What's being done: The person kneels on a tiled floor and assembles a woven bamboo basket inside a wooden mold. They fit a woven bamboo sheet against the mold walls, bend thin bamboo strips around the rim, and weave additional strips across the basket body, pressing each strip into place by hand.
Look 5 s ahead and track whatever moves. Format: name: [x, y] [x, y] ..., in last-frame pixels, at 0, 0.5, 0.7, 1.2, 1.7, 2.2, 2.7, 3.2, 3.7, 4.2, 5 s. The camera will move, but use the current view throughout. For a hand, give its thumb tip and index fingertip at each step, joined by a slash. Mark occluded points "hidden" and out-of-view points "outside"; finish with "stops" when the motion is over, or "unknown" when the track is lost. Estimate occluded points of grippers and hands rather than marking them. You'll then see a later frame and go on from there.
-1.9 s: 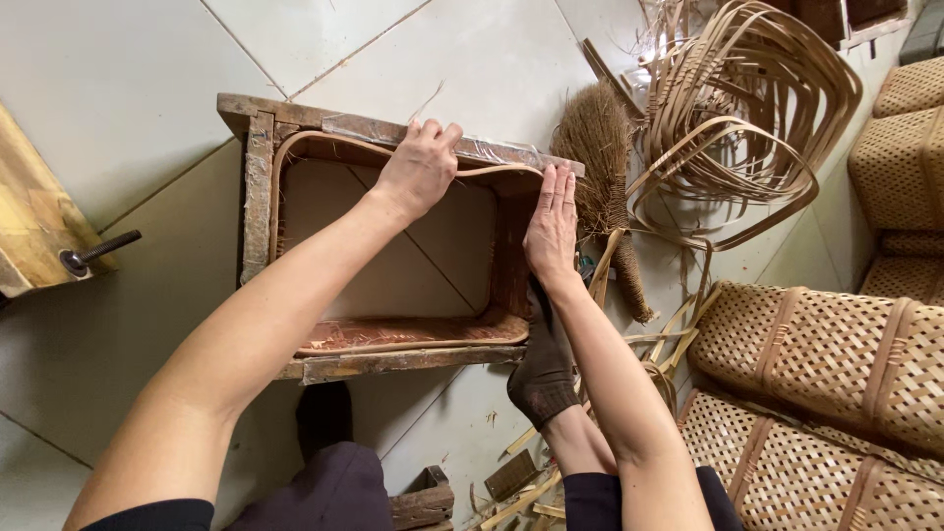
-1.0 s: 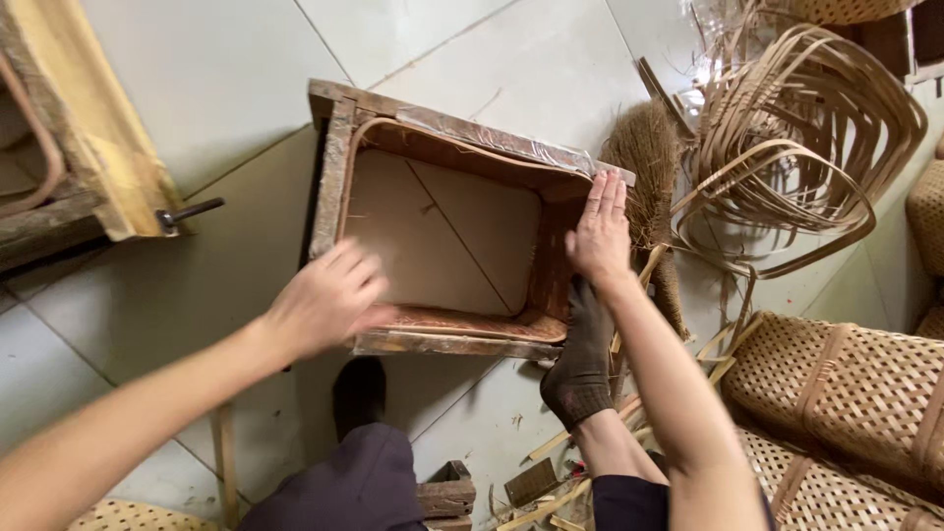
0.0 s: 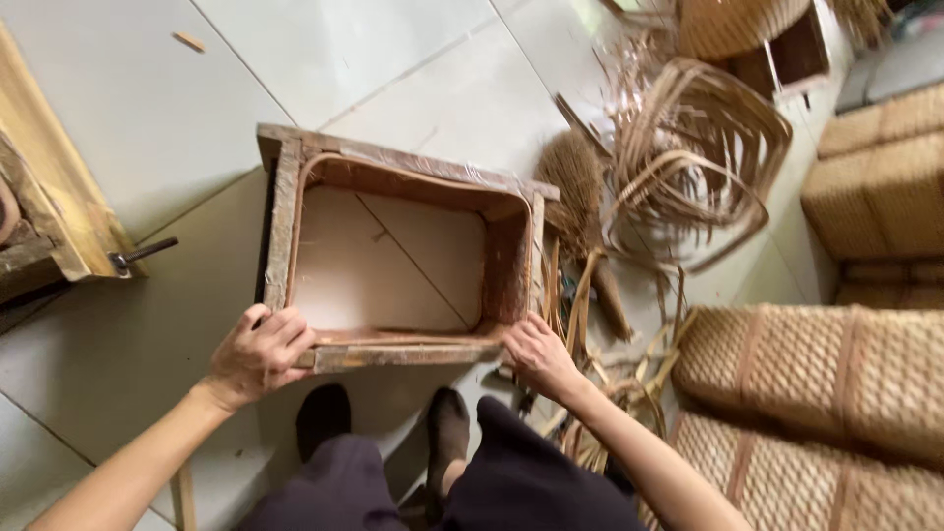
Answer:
woven bamboo sheet loop: hidden hidden hidden outside outside outside [422, 275] [424, 253] [425, 249] [353, 255] [438, 258]
left hand: [307, 374]/[307, 336] [331, 324]/[302, 282] [317, 183]/[272, 124] [48, 345]/outside outside [224, 374]/[229, 353] [360, 371]/[373, 364] [401, 210]/[415, 181] [404, 201]/[414, 191] [4, 307]/[77, 210] [328, 250]/[300, 212]
right hand: [509, 351]/[501, 331] [421, 185]/[417, 142] [419, 180]/[418, 145] [428, 209]/[432, 162] [436, 204]/[432, 170] [562, 196]/[583, 161] [506, 199]/[507, 145] [453, 226]/[464, 231] [450, 232]/[453, 228] [413, 265]/[396, 243] [455, 263]/[436, 254]

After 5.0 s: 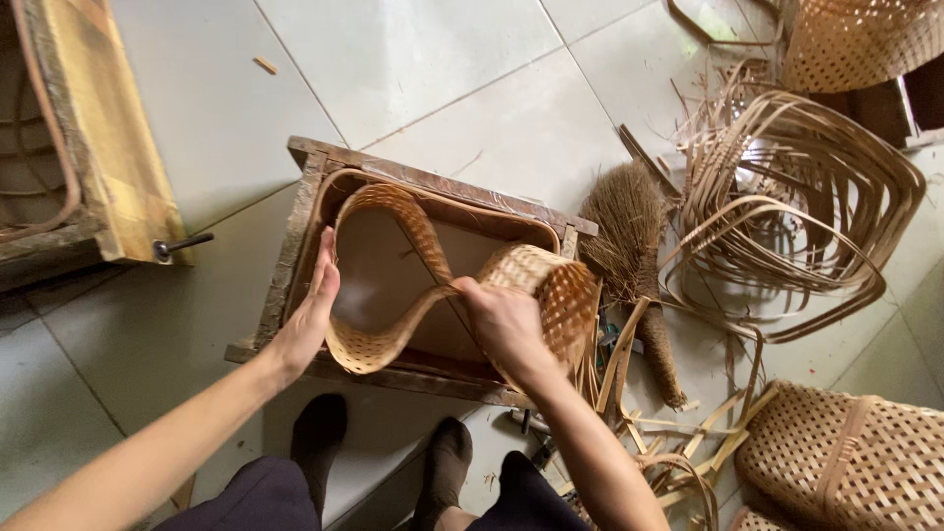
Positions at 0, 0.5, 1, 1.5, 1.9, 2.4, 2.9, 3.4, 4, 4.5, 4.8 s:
woven bamboo sheet loop: [450, 288] [432, 280] [432, 273] [434, 279] [426, 277] [419, 279] [407, 294] [417, 281] [426, 293] [426, 282] [415, 284]
left hand: [331, 267]/[325, 228] [358, 258]/[311, 238] [408, 274]/[415, 253] [407, 281]/[414, 274] [419, 280]/[421, 282] [460, 361]/[472, 289] [448, 530]/[553, 444] [376, 221]/[364, 145] [346, 192]/[347, 148] [351, 392]/[362, 326] [418, 417]/[441, 355]
right hand: [479, 295]/[461, 283] [428, 283]/[424, 283] [429, 278]/[425, 272] [555, 329]/[570, 299] [523, 319]/[530, 284] [518, 314]/[541, 282] [454, 368]/[456, 327] [470, 269]/[473, 236] [438, 220]/[445, 223] [457, 320]/[447, 298] [542, 294]/[539, 274]

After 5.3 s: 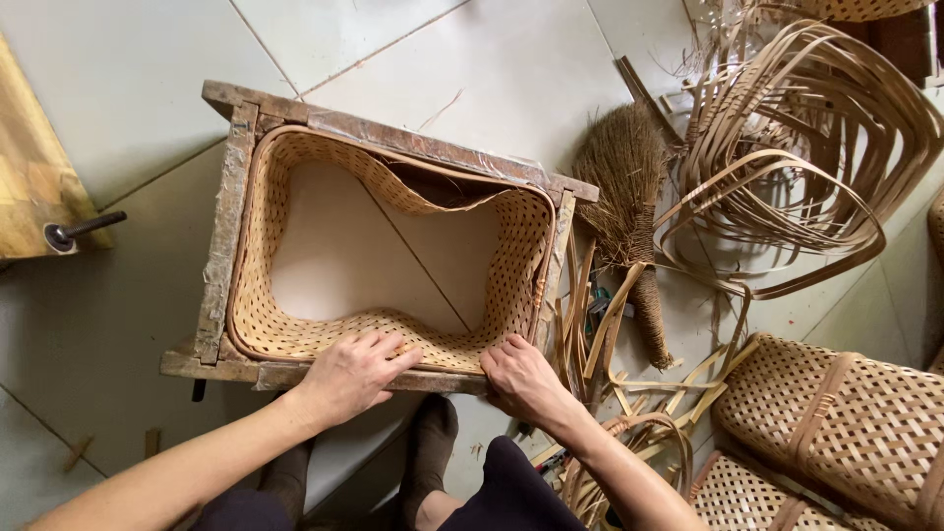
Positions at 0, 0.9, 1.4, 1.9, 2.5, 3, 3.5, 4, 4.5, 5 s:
woven bamboo sheet loop: [389, 251] [409, 253] [405, 253] [384, 256] stops
wooden-handled knife: [579, 326] [579, 326] [579, 326] [579, 326] [601, 303] [352, 176] [206, 112] [158, 99] [209, 137] [143, 145]
left hand: [395, 400]/[416, 350] [465, 214]/[463, 134] [461, 209]/[452, 146] [502, 528]/[531, 470] outside/[431, 479] [265, 272]/[222, 234] [266, 275]/[222, 236] [272, 273]/[230, 237] [264, 276]/[222, 235] [268, 278]/[226, 251]
right hand: [474, 400]/[493, 361] [285, 384]/[289, 347] [312, 366]/[296, 314] [565, 330]/[567, 314] [580, 290]/[592, 272] [371, 198]/[354, 196] [302, 190]/[283, 192] [282, 194]/[293, 187] [286, 210]/[285, 195] [273, 217]/[271, 212]

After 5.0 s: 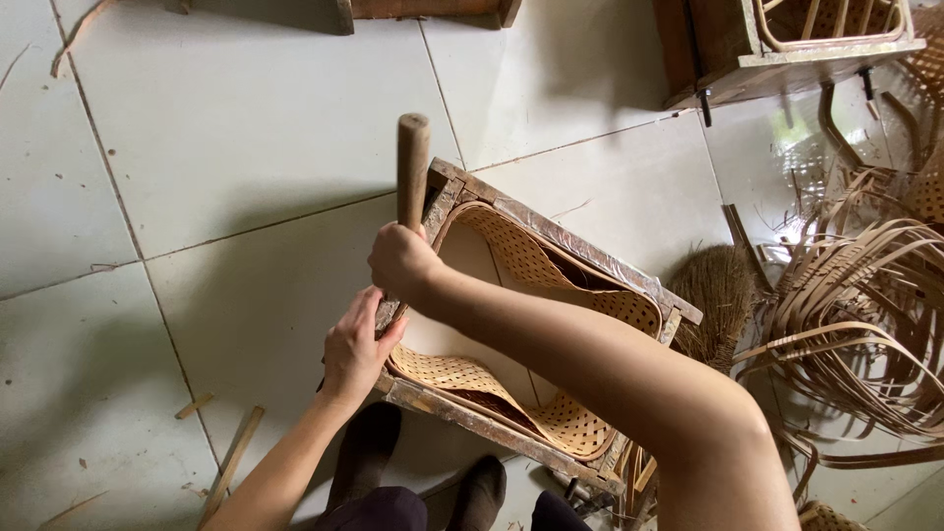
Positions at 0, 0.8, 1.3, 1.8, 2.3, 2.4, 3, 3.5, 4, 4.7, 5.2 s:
wooden-handled knife: [409, 214] [504, 167] [496, 136] [526, 137] [527, 154] [525, 150] [515, 153] [496, 420] [492, 443] [452, 444] [633, 293]
left hand: [403, 319]/[382, 288] [400, 320]/[383, 278] [400, 320]/[385, 279] [400, 320]/[384, 278] [400, 323]/[419, 280] [401, 324]/[417, 279] [403, 318]/[414, 279] [379, 391]/[399, 354] [373, 379]/[401, 362] [363, 392]/[403, 361] [495, 238]/[502, 228]
right hand: [417, 268]/[418, 264] [461, 222]/[473, 222] [462, 202]/[475, 198] [493, 191]/[482, 188] [480, 197]/[479, 195] [482, 196]/[480, 192] [478, 203]/[480, 197] [429, 401]/[420, 369] [410, 404]/[409, 364] [403, 419]/[409, 373] [573, 256]/[569, 247]

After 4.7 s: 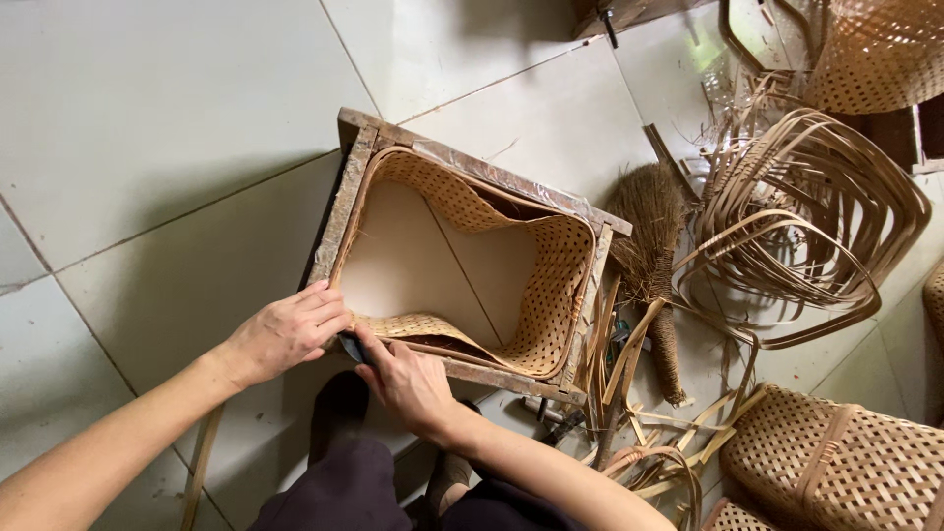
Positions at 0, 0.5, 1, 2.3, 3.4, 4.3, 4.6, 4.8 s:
woven bamboo sheet loop: [463, 263] [463, 263] [457, 270] [451, 274] [441, 278] stops
wooden-handled knife: [413, 381] [560, 208] [559, 176] [608, 319] stops
left hand: [318, 355]/[352, 316] [422, 182]/[427, 170] [408, 168]/[422, 152] [375, 150]/[388, 145] [420, 410]/[457, 357] [504, 249]/[506, 189] [502, 243]/[500, 196] [510, 253]/[499, 197]
right hand: [365, 372]/[362, 328] [503, 190]/[499, 181] [481, 178]/[496, 185] [481, 230]/[485, 215] [531, 310]/[531, 291] [445, 248]/[434, 242] [448, 246]/[440, 245] [447, 281]/[440, 278]

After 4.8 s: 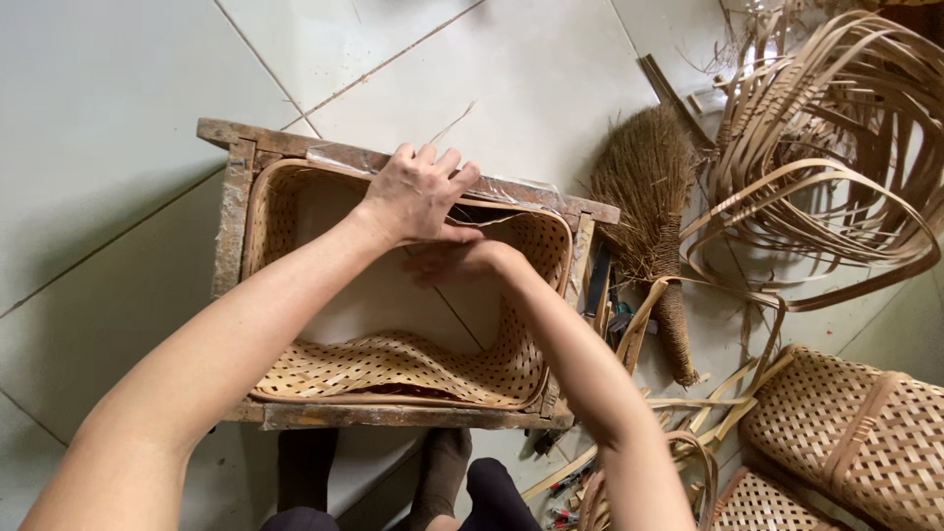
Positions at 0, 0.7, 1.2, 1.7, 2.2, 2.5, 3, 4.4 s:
long thin bamboo strip: [723, 288] [723, 288] [723, 288] [723, 288] [723, 288] [723, 288] [723, 288] [786, 336]
left hand: [478, 238]/[456, 171] [459, 169]/[462, 160] [463, 183]/[463, 153] [468, 191]/[454, 164] [456, 192]/[453, 168] [454, 204]/[447, 173] [449, 191]/[448, 175] [454, 382]/[476, 315]
right hand: [412, 275]/[406, 269] [491, 204]/[481, 183] [474, 206]/[481, 176] [472, 190]/[483, 178] [405, 250]/[404, 232] [370, 217]/[371, 198] [375, 191]/[381, 164] [830, 463]/[834, 474]

